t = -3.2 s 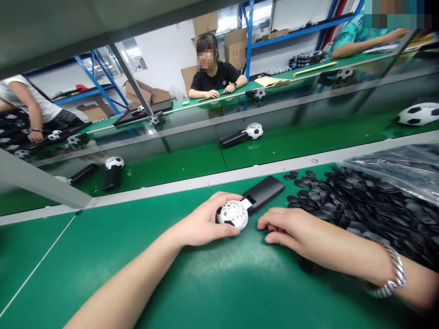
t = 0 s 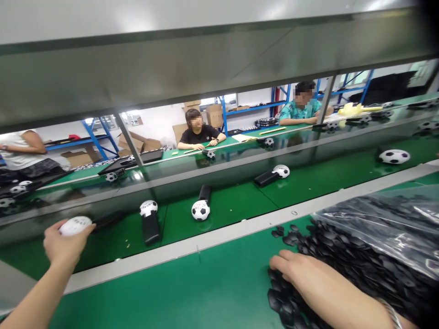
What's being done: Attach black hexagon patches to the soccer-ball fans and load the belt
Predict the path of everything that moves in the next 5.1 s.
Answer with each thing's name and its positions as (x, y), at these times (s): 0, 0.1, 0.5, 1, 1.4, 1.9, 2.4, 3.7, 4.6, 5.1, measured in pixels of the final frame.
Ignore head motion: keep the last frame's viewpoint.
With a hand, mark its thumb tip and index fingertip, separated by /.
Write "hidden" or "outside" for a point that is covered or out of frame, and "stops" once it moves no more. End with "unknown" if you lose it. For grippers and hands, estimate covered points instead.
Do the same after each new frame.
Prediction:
soccer-ball fan with black handle: hidden hidden (186, 290) (208, 303) outside (224, 318) (227, 296) (235, 304) (215, 296) (217, 296)
black hexagon patch: hidden hidden hidden hidden (262, 273) (260, 279) (249, 307) (251, 317) (224, 308) (228, 316)
black hexagon patch: hidden hidden hidden hidden hidden hidden hidden hidden (260, 299) (251, 317)
right hand: (294, 271)/(280, 281) (289, 270)/(282, 283) (275, 274)/(279, 286) (269, 272)/(263, 280) (266, 275)/(258, 276) (263, 277)/(263, 283) (253, 305)/(255, 313) (278, 295)/(280, 299) (265, 304)/(254, 308) (256, 312)/(256, 326)

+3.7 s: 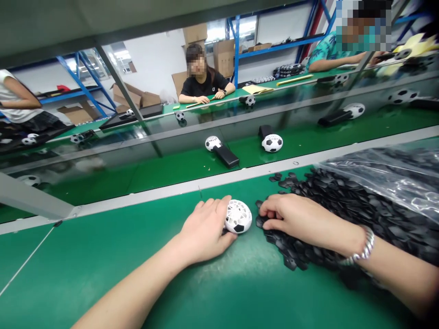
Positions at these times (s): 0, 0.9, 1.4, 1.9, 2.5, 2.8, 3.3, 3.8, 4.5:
soccer-ball fan with black handle: (227, 217) (212, 211) (214, 213) (215, 213) (222, 212) (225, 210) stops
black hexagon patch: (239, 228) (218, 222) (221, 226) (222, 228) hidden hidden hidden hidden hidden
black hexagon patch: hidden (249, 217) (239, 227) (239, 227) (231, 235) (228, 233) (222, 229) stops
black hexagon patch: hidden hidden hidden hidden hidden hidden (260, 213) (253, 220) (249, 216)
left hand: (233, 232)/(233, 198) (217, 227)/(234, 196) (249, 239)/(238, 198) (243, 235)/(237, 201) (235, 244)/(243, 205) (234, 241)/(245, 206) stops
right hand: (264, 217)/(265, 220) (252, 220)/(242, 222) (244, 224)/(242, 231) (242, 223)/(246, 226) (262, 208)/(254, 207) (268, 214)/(269, 217) (262, 216)/(260, 218) (251, 222)/(244, 224) (247, 220)/(243, 216)

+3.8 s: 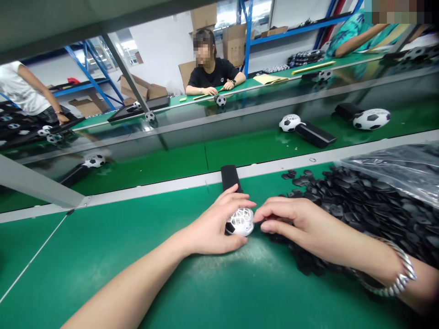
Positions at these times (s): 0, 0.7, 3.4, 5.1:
soccer-ball fan with black handle: (236, 206) (236, 206) (241, 197) hidden
black hexagon patch: (264, 220) (260, 217) (231, 219) hidden
left hand: (245, 243)/(259, 209) (245, 242)/(258, 208) (244, 229)/(246, 199) unknown
right hand: (262, 222)/(254, 225) (258, 220)/(253, 216) unknown

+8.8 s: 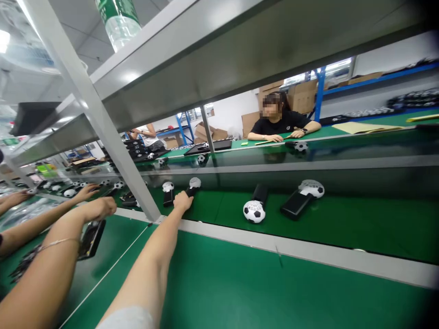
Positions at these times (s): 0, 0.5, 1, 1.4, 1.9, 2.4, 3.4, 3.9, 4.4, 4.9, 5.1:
soccer-ball fan with black handle: (191, 189) (275, 288) (319, 326) outside (328, 326) (331, 328) (311, 301) stops
left hand: (194, 192)/(190, 191) (248, 314)/(251, 276) outside/(332, 278) outside/(339, 284) outside/(348, 296) outside/(351, 298) (300, 311)/(356, 302) (305, 313)/(352, 297) outside/(365, 307) outside/(366, 309) outside/(367, 311)

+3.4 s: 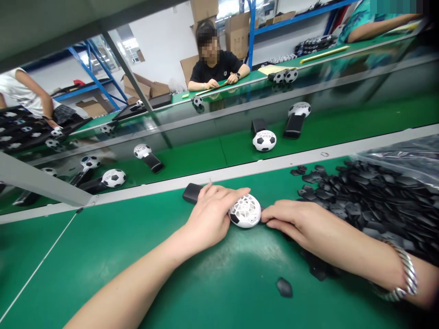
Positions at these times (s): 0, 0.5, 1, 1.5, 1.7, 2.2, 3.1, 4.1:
soccer-ball fan with black handle: (226, 205) (226, 203) (227, 203) (226, 204) (226, 204) (225, 203) (232, 202) (236, 203)
black hexagon patch: hidden (265, 218) (264, 213) (265, 212) (264, 215) (253, 219) (237, 227) (233, 226)
left hand: (220, 214)/(250, 192) (223, 213)/(248, 191) (239, 227)/(253, 192) (239, 226)/(253, 193) (239, 225)/(253, 194) (259, 229)/(251, 193) (241, 237)/(252, 199) (240, 238)/(255, 204)
right hand: (271, 220)/(262, 228) (269, 218)/(257, 218) (272, 214)/(262, 214) (271, 213)/(264, 211) (272, 214)/(260, 214) (259, 217)/(258, 224) (266, 212)/(264, 215) (269, 215)/(263, 219)

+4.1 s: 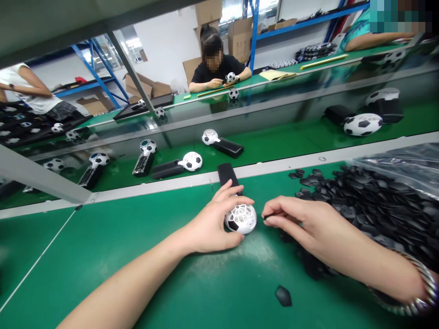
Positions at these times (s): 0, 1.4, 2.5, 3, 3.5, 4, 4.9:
soccer-ball fan with black handle: (236, 203) (236, 201) (238, 200) (241, 205) (247, 204) (253, 210) (259, 210)
black hexagon patch: (266, 218) (253, 222) (250, 223) (245, 230) (228, 225) (228, 225) (232, 227)
black hexagon patch: (283, 296) (283, 296) (283, 296) (276, 264) (269, 237) (264, 213) (256, 222)
left hand: (239, 238)/(254, 205) (257, 233)/(255, 205) (252, 231)/(258, 211) (256, 250)/(254, 208) (246, 242)/(250, 207) (236, 236)/(255, 206) (258, 243)/(259, 206)
right hand: (268, 216)/(262, 219) (257, 220)/(253, 226) (251, 218)/(257, 223) unknown

